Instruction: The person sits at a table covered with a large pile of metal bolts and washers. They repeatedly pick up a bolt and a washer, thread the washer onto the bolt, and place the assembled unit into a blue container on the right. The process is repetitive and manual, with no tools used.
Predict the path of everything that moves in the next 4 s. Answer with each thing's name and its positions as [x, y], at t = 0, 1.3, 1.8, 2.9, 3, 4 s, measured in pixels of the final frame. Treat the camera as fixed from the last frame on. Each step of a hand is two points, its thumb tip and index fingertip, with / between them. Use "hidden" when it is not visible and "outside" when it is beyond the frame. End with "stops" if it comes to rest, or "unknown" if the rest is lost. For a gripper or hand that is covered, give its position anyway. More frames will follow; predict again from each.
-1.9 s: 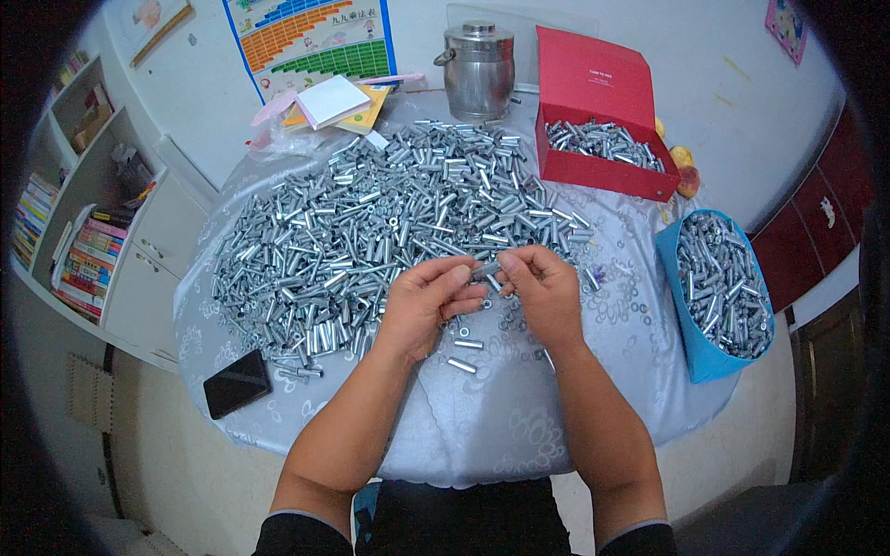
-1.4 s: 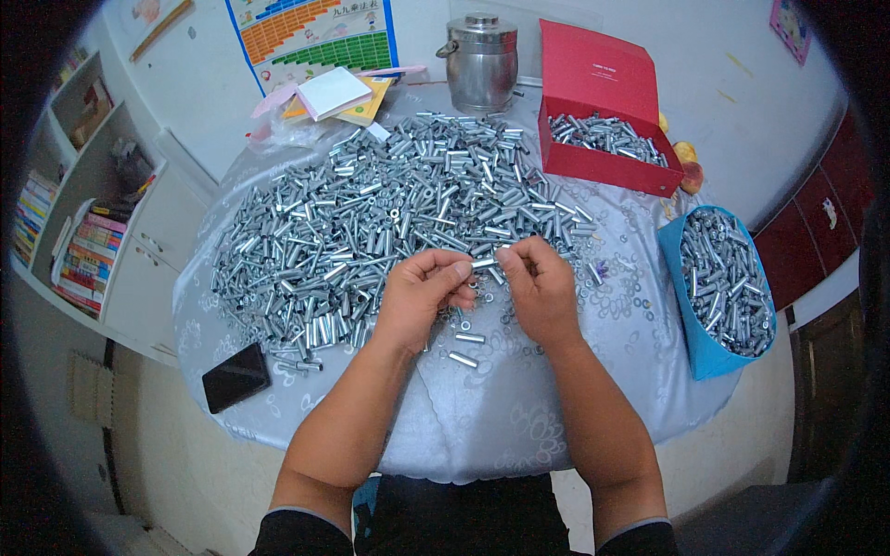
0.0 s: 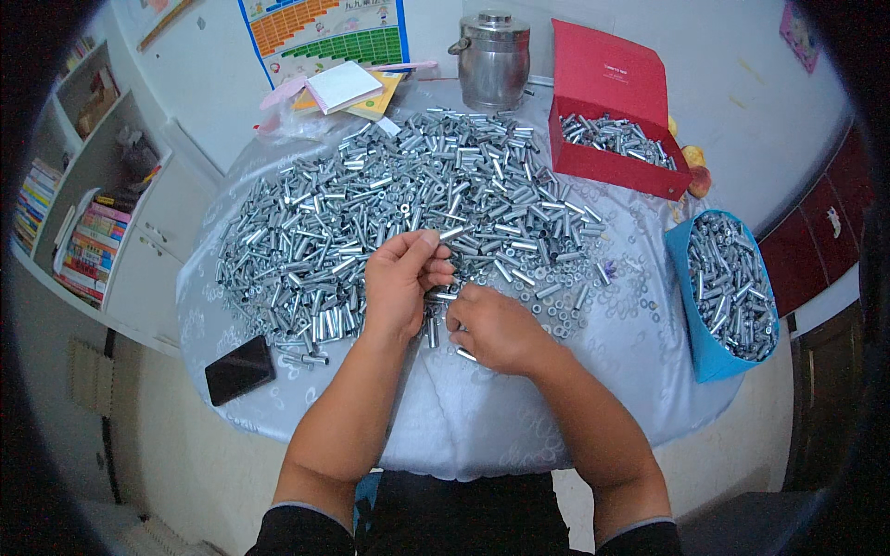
silver sleeved anchor bolt: [451, 234] [487, 258] [470, 247] [486, 259] [486, 258] [470, 248]
left hand: [429, 235]/[436, 238] [462, 254]/[471, 260] [445, 247]/[454, 249] [460, 254]/[467, 261] [461, 255]/[468, 262] [446, 247]/[453, 250]
right hand: [458, 336]/[459, 327] [507, 265]/[501, 255] [507, 299]/[507, 289] [510, 262]/[513, 252] [510, 263]/[512, 251] [504, 304]/[506, 290]

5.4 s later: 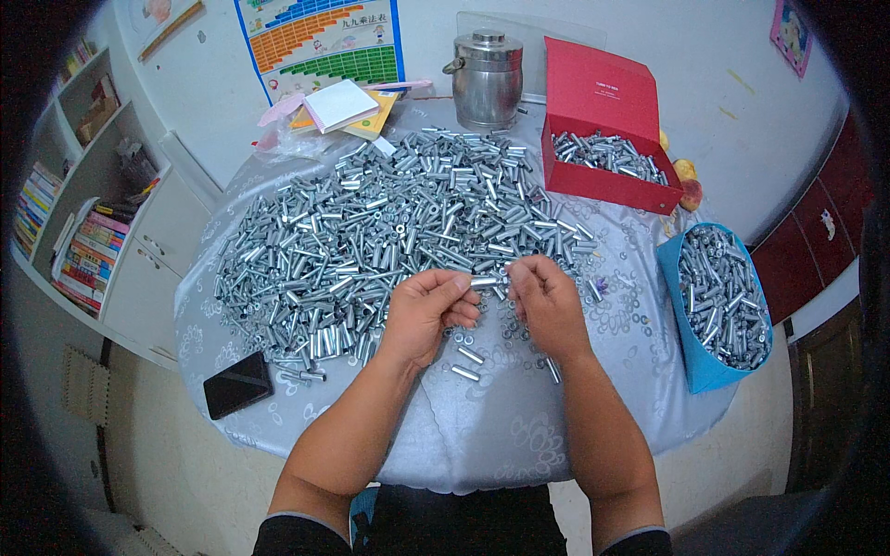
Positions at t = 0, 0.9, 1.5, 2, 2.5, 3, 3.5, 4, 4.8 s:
silver sleeved anchor bolt: [485, 281] [486, 282] [483, 283] [482, 281] [486, 286] [487, 284] [489, 288] [524, 315] hidden
left hand: [462, 278]/[469, 280] [460, 277]/[467, 282] [461, 275]/[467, 283] [460, 276]/[466, 280] [464, 279]/[470, 281] [466, 282]/[470, 280] [473, 292]/[475, 283] [508, 312]/[508, 303] [675, 304]/[675, 299]
right hand: [511, 274]/[509, 287] [506, 282]/[506, 292] [505, 280]/[504, 292] [503, 279]/[502, 298] [509, 275]/[507, 288] [505, 276]/[507, 293] [506, 279]/[505, 290] [536, 309]/[530, 316] [735, 348]/[738, 335]

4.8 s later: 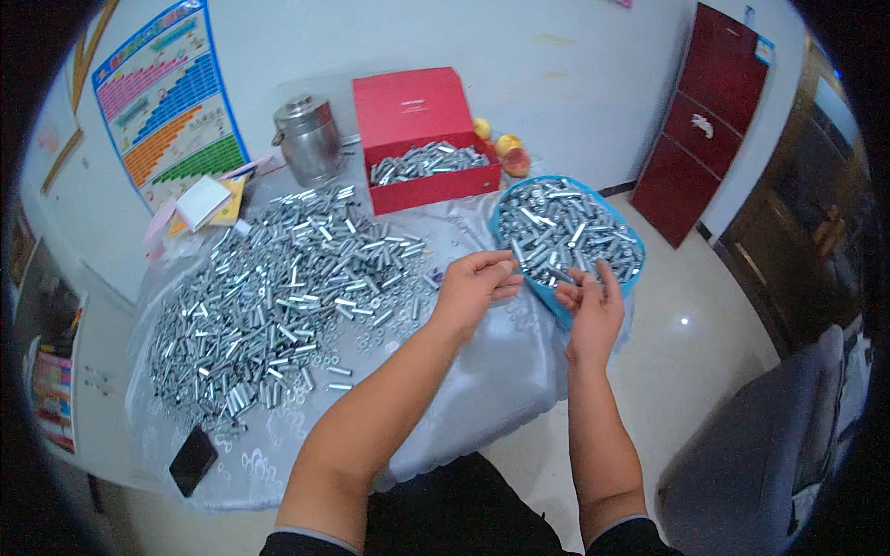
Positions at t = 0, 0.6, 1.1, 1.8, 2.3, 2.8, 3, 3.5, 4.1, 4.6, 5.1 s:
silver metal sleeve: hidden hidden hidden hidden hidden hidden [343, 299] [343, 296] [333, 310] [321, 320] [325, 311]
left hand: [504, 263]/[509, 258] [319, 315]/[326, 314] [284, 315]/[286, 311] [325, 346]/[323, 335] [316, 327]/[315, 320] [316, 328]/[318, 321] [314, 324]/[317, 317] [317, 324]/[320, 315] [315, 320]/[319, 306] [319, 319]/[323, 302] [312, 320]/[316, 311]
right hand: [590, 273]/[595, 261] [395, 314]/[393, 312] [378, 308]/[380, 298] [355, 323]/[354, 310] [353, 322]/[346, 306] [352, 325]/[342, 308] [347, 308]/[342, 288] [348, 292]/[350, 286] [343, 302]/[341, 300] [338, 311]/[335, 311] [339, 304]/[340, 308]

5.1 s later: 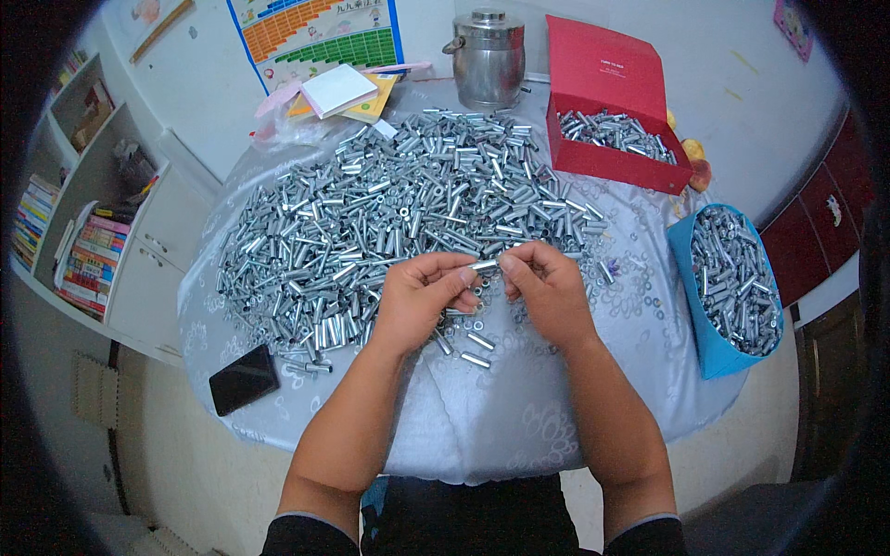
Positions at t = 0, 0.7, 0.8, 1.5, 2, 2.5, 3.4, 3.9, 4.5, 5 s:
right hand: [506, 264]/[503, 268] [483, 311]/[486, 300] [483, 310]/[487, 300] [515, 271]/[515, 267] [515, 260]/[509, 259] [510, 266]/[502, 258] [500, 309]/[505, 301] [517, 258]/[508, 263] [511, 261]/[507, 259] [501, 274]/[501, 263]

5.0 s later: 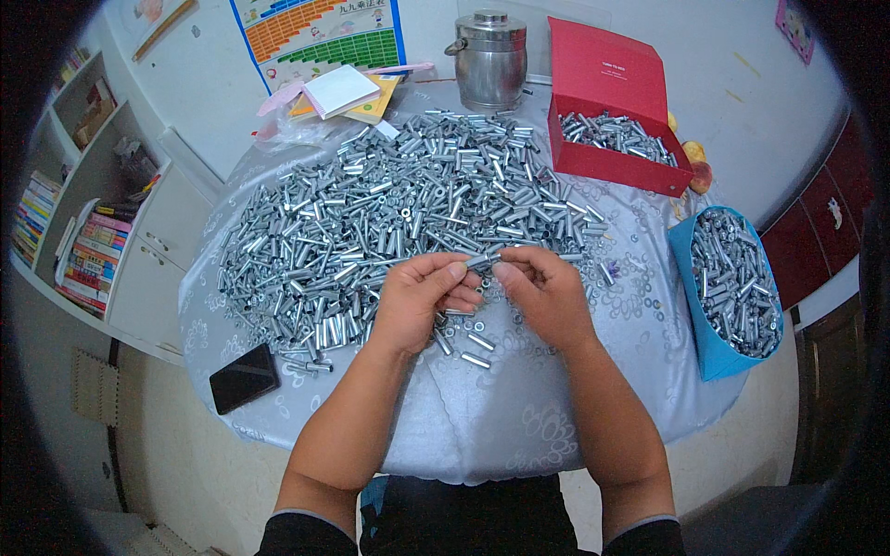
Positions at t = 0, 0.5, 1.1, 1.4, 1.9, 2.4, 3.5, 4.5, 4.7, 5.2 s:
silver threaded bolt: [480, 261] [469, 256] [471, 255] [471, 257] [487, 269] [486, 268] [482, 264] [493, 279] [489, 274] [488, 272]
silver metal sleeve: [480, 261] [469, 256] [471, 255] [471, 257] [487, 269] [486, 268] [482, 264] [493, 279] [489, 274] [488, 272]
left hand: [458, 266]/[469, 260] [452, 261]/[461, 255] [451, 261]/[461, 255] [454, 263]/[463, 257] [466, 273]/[475, 266] [464, 272]/[475, 267] [461, 269]/[470, 264] [471, 283]/[480, 275] stops
right hand: [502, 275]/[502, 264] [514, 328]/[512, 314] [497, 380]/[493, 371] [497, 362]/[492, 355] [520, 262]/[515, 260] [510, 269]/[506, 262] [513, 280]/[514, 267] [517, 256]/[514, 279] [509, 267]/[505, 278] [510, 266]/[507, 280]

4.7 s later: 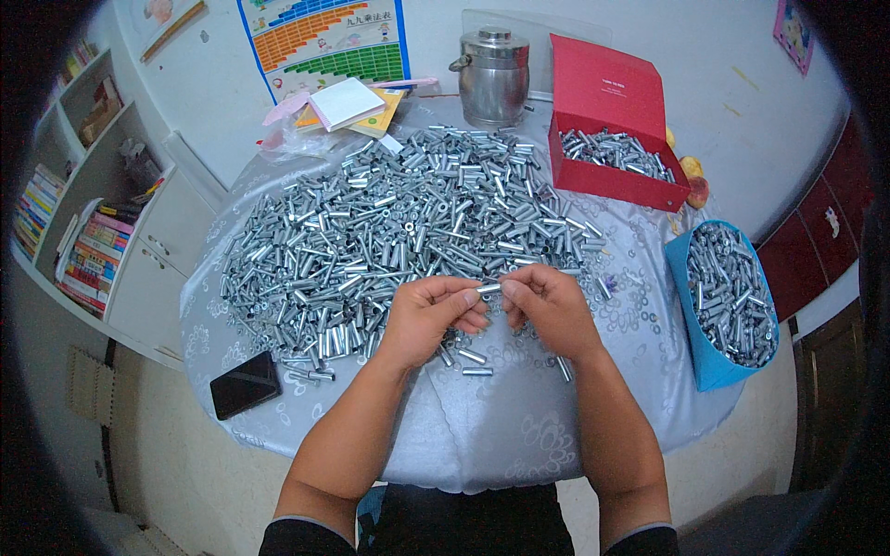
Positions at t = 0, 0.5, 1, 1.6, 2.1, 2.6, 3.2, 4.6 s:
silver threaded bolt: [489, 288] [488, 285] [489, 286] [491, 289] [493, 295] [516, 295] [651, 341] [733, 333]
silver metal sleeve: [489, 288] [488, 285] [489, 286] [491, 289] [493, 295] [516, 295] [651, 341] [733, 333]
left hand: [470, 294]/[479, 287] [469, 291]/[478, 284] [470, 290]/[479, 284] [471, 291]/[480, 285] [473, 293]/[480, 287] [503, 303]/[507, 288] [636, 338]/[639, 328] [724, 330]/[723, 326]
right hand: [509, 281]/[505, 292] [510, 281]/[507, 294] [513, 279]/[506, 293] [514, 280]/[512, 298] [506, 286]/[505, 295] [543, 309]/[540, 296] [658, 355]/[661, 337] [742, 343]/[739, 332]

